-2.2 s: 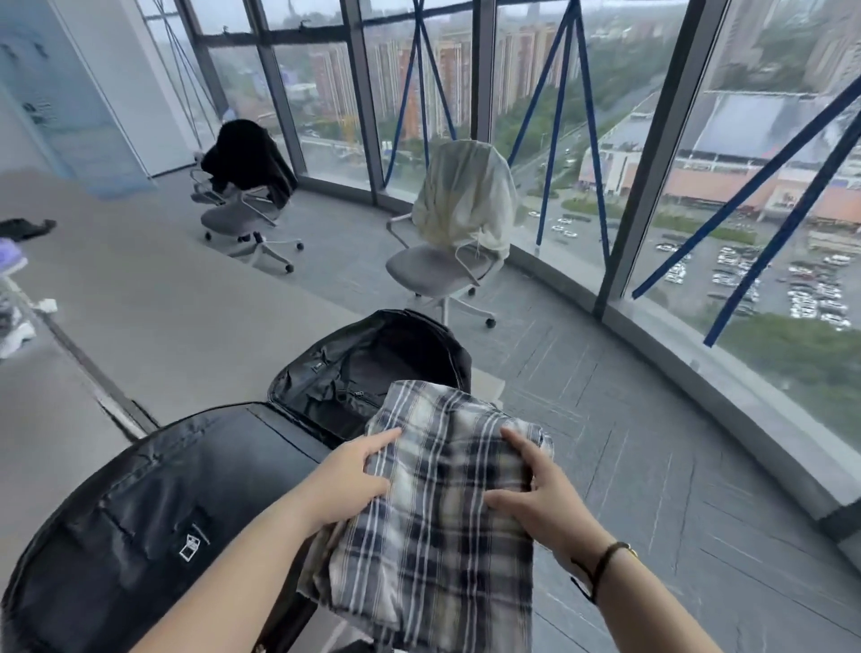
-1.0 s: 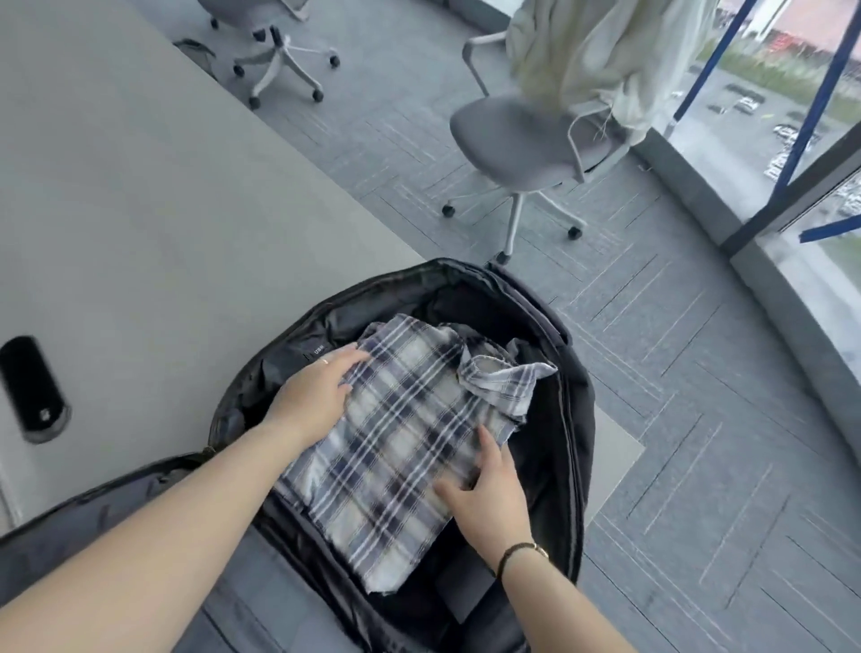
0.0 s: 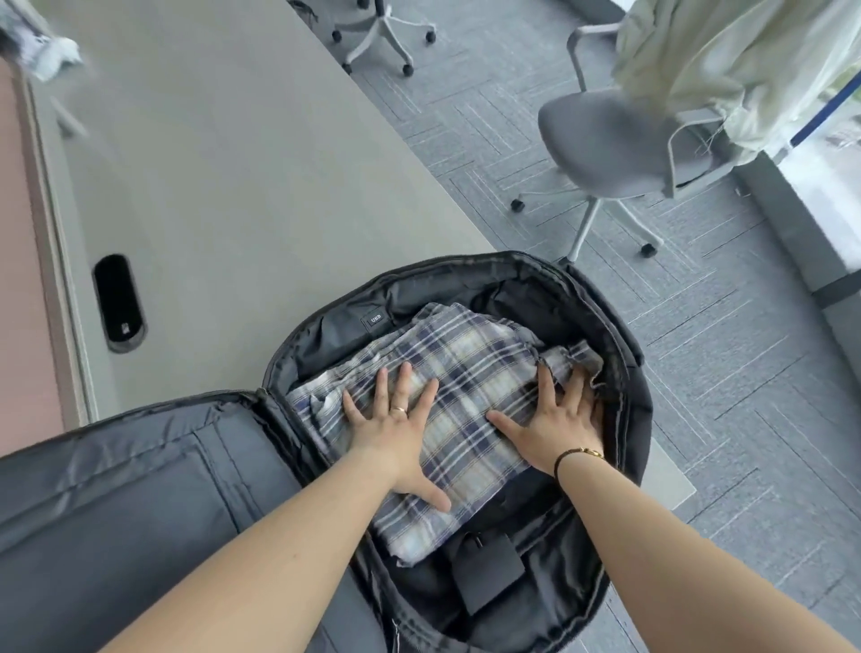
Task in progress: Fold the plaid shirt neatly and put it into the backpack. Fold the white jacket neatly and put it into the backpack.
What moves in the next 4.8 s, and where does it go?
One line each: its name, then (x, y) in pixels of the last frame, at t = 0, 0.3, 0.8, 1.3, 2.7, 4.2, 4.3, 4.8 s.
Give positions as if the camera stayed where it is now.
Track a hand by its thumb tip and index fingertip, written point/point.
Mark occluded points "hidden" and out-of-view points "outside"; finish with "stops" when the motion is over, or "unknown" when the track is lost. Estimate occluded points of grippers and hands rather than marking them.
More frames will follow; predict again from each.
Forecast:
left hand: (448, 505)/(426, 376) (467, 498)/(443, 407) outside unknown
right hand: (488, 409)/(546, 361) (499, 450)/(516, 398) outside/(270, 621) unknown

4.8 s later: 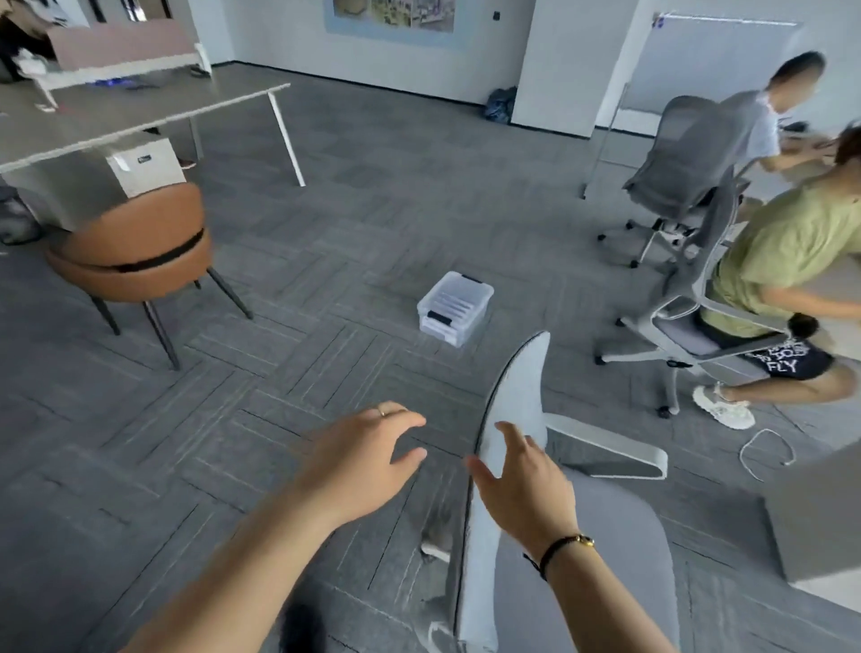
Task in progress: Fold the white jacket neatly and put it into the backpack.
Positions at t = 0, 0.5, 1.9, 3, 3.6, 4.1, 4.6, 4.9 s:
grey office chair: (552, 518) (548, 531) (533, 495) (647, 570) outside outside outside outside
left hand: (427, 444)/(427, 413) (475, 356)/(495, 345) (487, 375)/(506, 377) (627, 459)/(638, 450) outside outside outside outside
right hand: (471, 449)/(497, 419) (479, 385)/(509, 377) (472, 401)/(469, 461) (631, 531)/(629, 597) outside outside outside outside

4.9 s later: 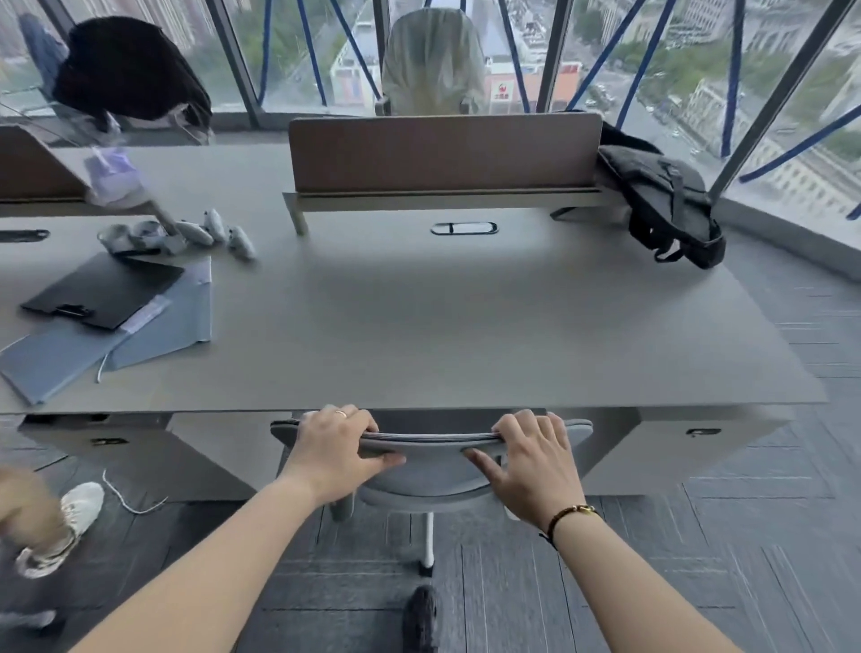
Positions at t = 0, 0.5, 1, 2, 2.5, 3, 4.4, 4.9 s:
grey office chair: (430, 464) (434, 400) (457, 398) (824, 436) hidden hidden hidden hidden
left hand: (406, 455)/(374, 439) (419, 404)/(388, 402) (459, 403)/(443, 385) outside outside outside (830, 71)/(810, 69) (782, 35)/(766, 32)
right hand: (468, 447)/(497, 441) (477, 397)/(506, 400) (489, 399)/(500, 382) outside outside outside (849, 68)/(837, 66) (793, 29)/(780, 29)

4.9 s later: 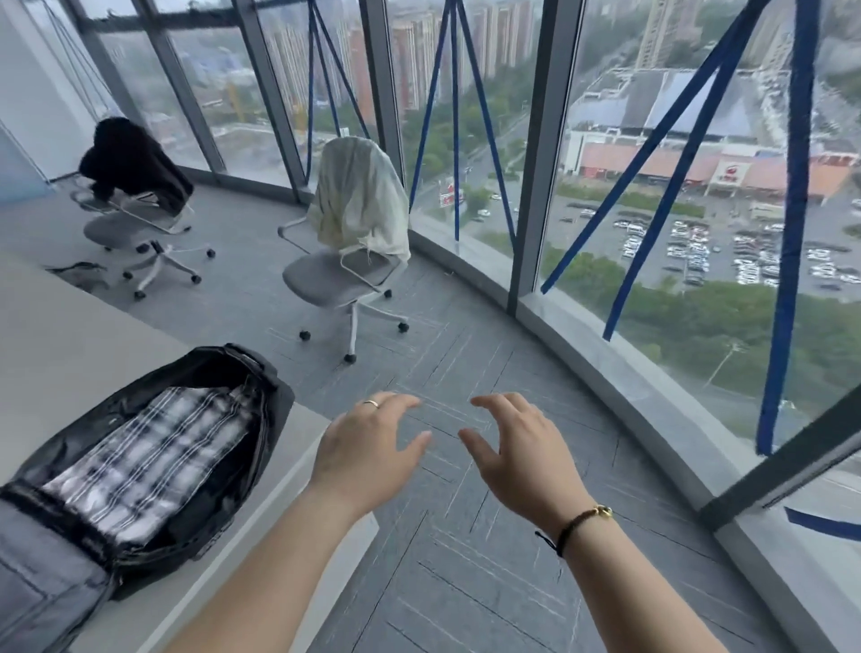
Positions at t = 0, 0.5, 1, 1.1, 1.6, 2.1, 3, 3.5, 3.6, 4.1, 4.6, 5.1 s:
white jacket with green panel: (361, 199) (361, 199) (361, 199) (361, 199) (361, 199) (361, 199) (361, 199) (363, 194) (360, 195) (362, 196) (361, 193) (349, 156)
left hand: (430, 427)/(419, 395) (421, 288)/(411, 275) (371, 216)/(361, 210) (365, 212)/(356, 206) (348, 157)/(341, 154) (328, 141)/(325, 139) (339, 126)/(340, 124) (348, 136)/(351, 136) (345, 136)/(349, 138) (339, 141)/(341, 148) (340, 140)/(337, 140) (317, 94)/(317, 91)
right hand: (462, 426)/(471, 397) (440, 288)/(445, 274) (388, 218)/(391, 210) (382, 212)/(385, 205) (363, 161)/(365, 158) (345, 146)/(349, 143) (361, 137)/(367, 137) (361, 134)/(365, 130) (359, 135)/(362, 131) (356, 153)/(356, 137) (360, 142)/(356, 140) (354, 108)/(345, 100)

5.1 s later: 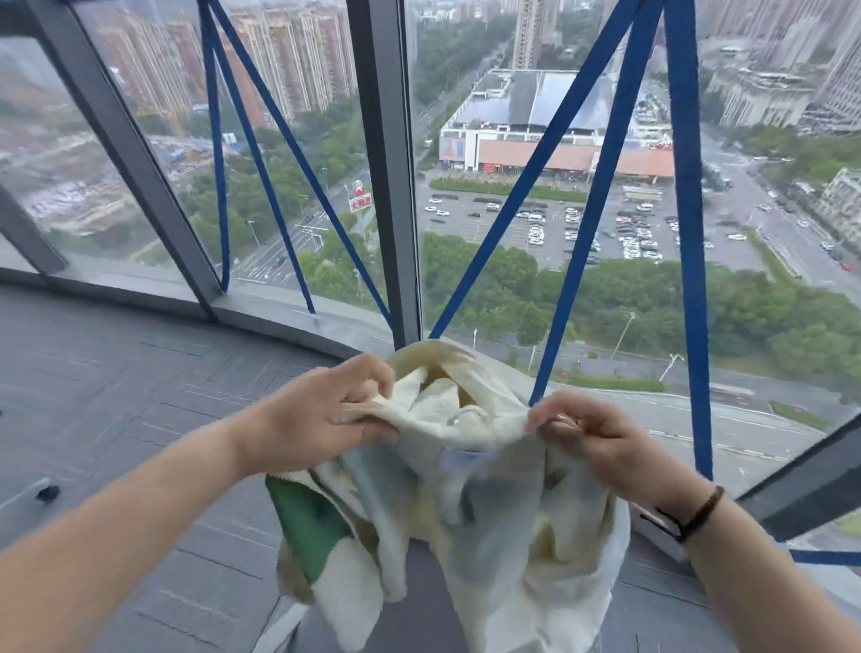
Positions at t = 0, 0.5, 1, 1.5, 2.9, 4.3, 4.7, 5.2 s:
white jacket with green panel: (464, 498) (359, 589) outside hidden hidden hidden hidden hidden
left hand: (398, 433)/(388, 405) (46, 640)/(107, 597) unknown
right hand: (545, 432)/(527, 432) (332, 467)/(294, 487) outside unknown

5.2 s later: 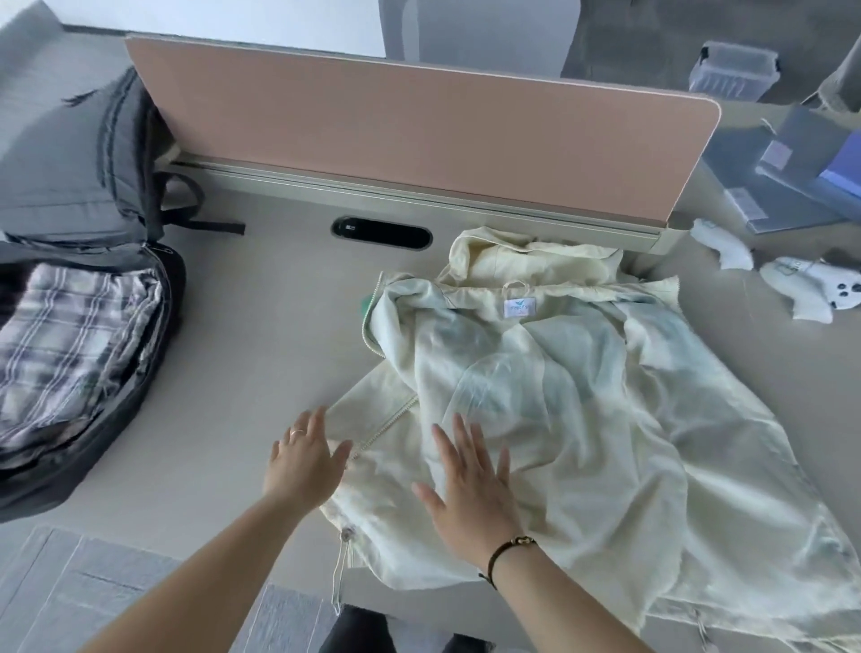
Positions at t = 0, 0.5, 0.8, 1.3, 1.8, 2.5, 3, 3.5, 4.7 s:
white jacket with green panel: (552, 438) (484, 427) (451, 422) (461, 434) (518, 473) (547, 466) (561, 487) (557, 485) (475, 427)
left hand: (348, 438)/(321, 404) (230, 412)/(239, 425) (201, 474)/(168, 446) (222, 454)/(226, 461) (480, 605)/(490, 536) (388, 573)/(363, 508) (375, 558)/(327, 500) (316, 532)/(289, 487) (195, 346)/(210, 312)
right hand: (421, 479)/(440, 419) (349, 454)/(381, 404) (335, 466)/(361, 414) (324, 488)/(352, 446) (489, 488)/(470, 488) outside/(542, 599) outside (482, 527)/(496, 488) (507, 392)/(504, 414)

